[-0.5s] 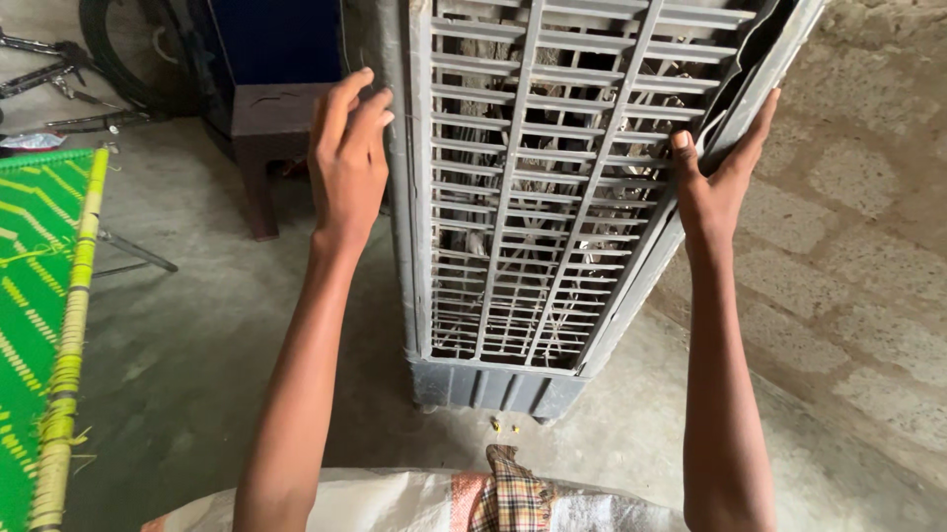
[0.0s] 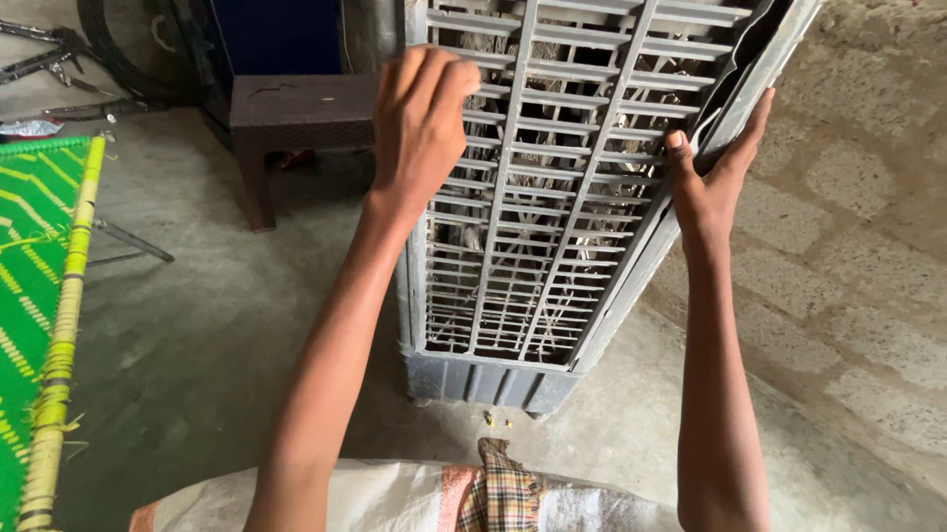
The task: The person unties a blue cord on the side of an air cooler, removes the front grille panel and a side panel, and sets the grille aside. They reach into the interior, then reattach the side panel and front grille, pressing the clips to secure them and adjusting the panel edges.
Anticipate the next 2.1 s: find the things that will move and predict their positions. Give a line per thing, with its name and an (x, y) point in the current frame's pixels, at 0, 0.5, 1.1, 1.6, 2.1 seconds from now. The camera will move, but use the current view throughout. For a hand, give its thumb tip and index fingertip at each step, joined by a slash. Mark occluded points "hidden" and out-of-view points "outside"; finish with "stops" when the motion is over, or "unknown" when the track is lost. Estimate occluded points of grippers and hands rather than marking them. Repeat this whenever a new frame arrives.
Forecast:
left hand: (460, 77)/(466, 83) (369, 100)/(383, 70) (405, 74)/(419, 66) (424, 78)/(435, 66) (413, 79)/(427, 59)

